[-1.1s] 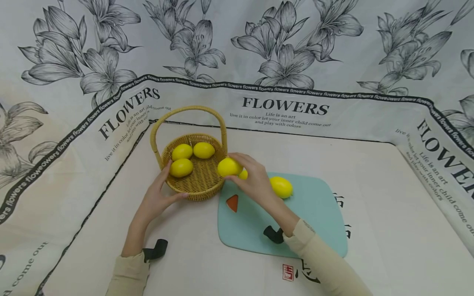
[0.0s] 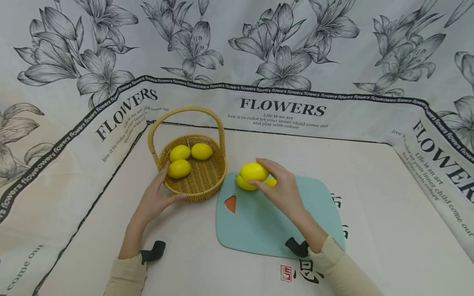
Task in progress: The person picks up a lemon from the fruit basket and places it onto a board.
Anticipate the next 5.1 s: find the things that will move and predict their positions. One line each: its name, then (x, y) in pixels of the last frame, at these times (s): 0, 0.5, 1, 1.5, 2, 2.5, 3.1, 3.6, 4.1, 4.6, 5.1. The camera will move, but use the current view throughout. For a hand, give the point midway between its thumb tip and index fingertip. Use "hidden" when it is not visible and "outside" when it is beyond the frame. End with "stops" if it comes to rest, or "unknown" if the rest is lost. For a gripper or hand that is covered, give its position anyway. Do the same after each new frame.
yellow lemon: (254, 173) (269, 177) (283, 181) (300, 184) (311, 189) (309, 193) (307, 193) (308, 191) stops
right hand: (260, 171) (275, 176) (289, 179) (307, 183) (318, 186) (316, 190) (316, 189) (317, 189) (319, 190) (321, 189) (324, 186)

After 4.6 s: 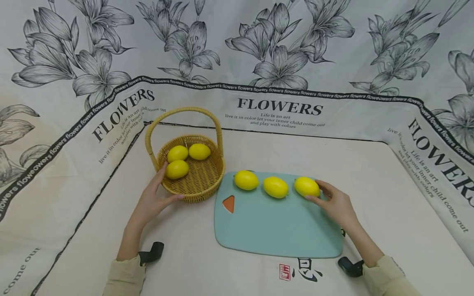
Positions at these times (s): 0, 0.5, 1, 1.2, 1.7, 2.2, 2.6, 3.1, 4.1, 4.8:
right hand: (318, 188) (321, 184) (314, 182) (310, 180) (298, 178) (285, 175) (274, 173) (258, 170) (227, 166) (207, 165)

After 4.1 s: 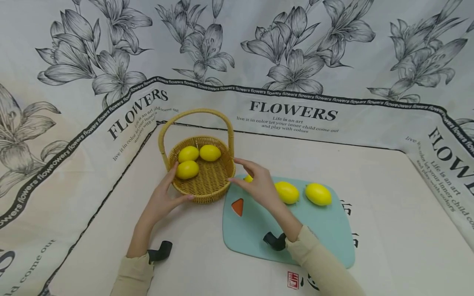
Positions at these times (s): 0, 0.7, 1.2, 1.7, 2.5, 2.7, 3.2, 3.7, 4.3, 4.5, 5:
right hand: (238, 169) (219, 167) (207, 167) (198, 166) (194, 166) (193, 166) (194, 166) stops

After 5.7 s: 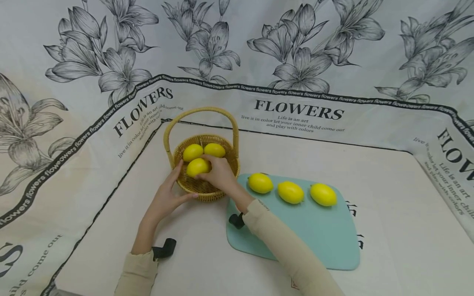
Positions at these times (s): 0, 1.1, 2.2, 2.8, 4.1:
yellow lemon: (198, 168) (205, 166) (220, 174) (233, 180) (256, 194)
right hand: (205, 165) (212, 164) (228, 173) (240, 179) (263, 194)

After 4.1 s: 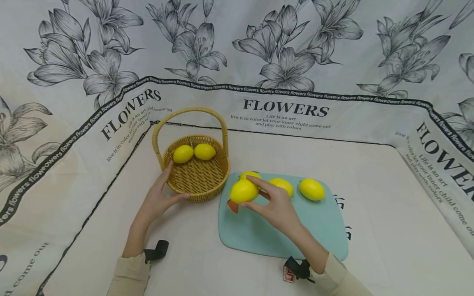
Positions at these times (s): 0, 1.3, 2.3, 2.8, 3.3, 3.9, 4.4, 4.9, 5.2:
yellow lemon: (244, 192) (255, 202) (252, 203) (251, 204) (242, 204) stops
right hand: (252, 191) (262, 203) (259, 203) (260, 203) (262, 199) (255, 192) (246, 184) (235, 178) (227, 175)

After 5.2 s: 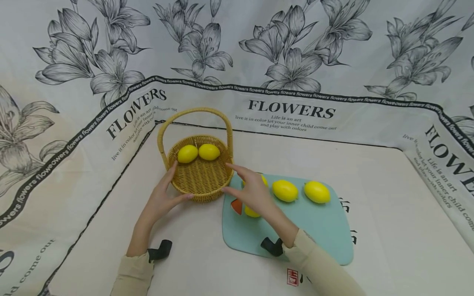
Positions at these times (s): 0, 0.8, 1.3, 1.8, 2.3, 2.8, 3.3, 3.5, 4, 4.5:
right hand: (231, 176) (216, 166) (209, 159) (206, 152) (208, 147) (210, 148) (213, 149) stops

